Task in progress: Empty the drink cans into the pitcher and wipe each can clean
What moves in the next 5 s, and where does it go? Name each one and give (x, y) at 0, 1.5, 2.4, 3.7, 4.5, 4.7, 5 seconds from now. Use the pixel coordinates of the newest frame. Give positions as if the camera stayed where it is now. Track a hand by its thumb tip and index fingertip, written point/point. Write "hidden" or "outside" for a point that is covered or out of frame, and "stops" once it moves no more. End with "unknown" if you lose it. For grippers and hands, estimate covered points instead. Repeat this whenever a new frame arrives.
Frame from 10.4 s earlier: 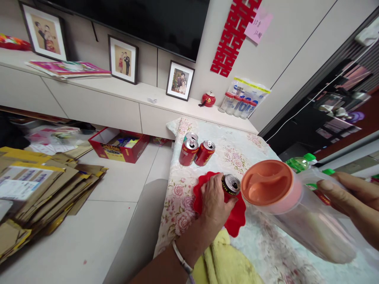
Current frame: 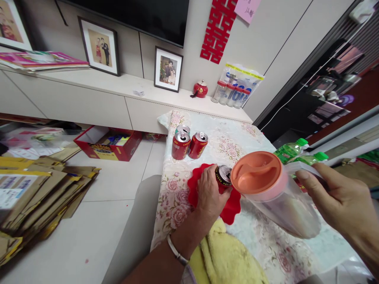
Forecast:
right hand: (298, 175)/(317, 192) (299, 175)/(311, 187) unknown

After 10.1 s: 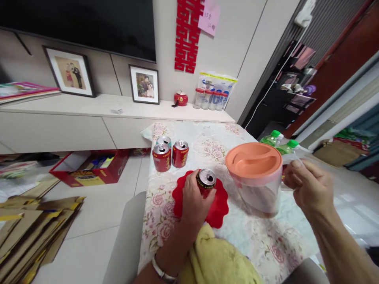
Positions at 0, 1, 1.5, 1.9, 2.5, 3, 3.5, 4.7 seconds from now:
red drink can with dark rim: (205, 184) (203, 185) (203, 186) (204, 188) (205, 188) (211, 194) (210, 194) (220, 201)
yellow cloth: (218, 260) (218, 260) (218, 260) (194, 256) (255, 241) (241, 225) (233, 230) (249, 222)
left hand: (209, 188)/(200, 171) (209, 188)/(197, 171) (210, 189)/(198, 172) (211, 190)/(202, 173) (211, 190)/(202, 173) (221, 198)/(211, 178) (213, 193)/(207, 179) (235, 204)/(219, 182)

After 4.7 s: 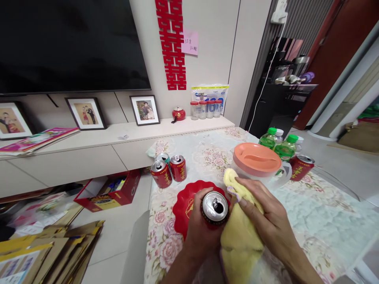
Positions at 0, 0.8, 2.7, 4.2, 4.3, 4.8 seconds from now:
red drink can with dark rim: (214, 212) (199, 206) (199, 211) (213, 213) (213, 214) (206, 215)
yellow cloth: (240, 233) (236, 241) hidden (234, 244) (235, 244) hidden
left hand: (231, 213)/(213, 192) (218, 205)/(198, 182) (215, 212)/(185, 194) (224, 216)/(203, 194) (224, 216)/(202, 195) (220, 222)/(188, 198)
right hand: (239, 198)/(232, 183) (228, 204)/(218, 193) unknown

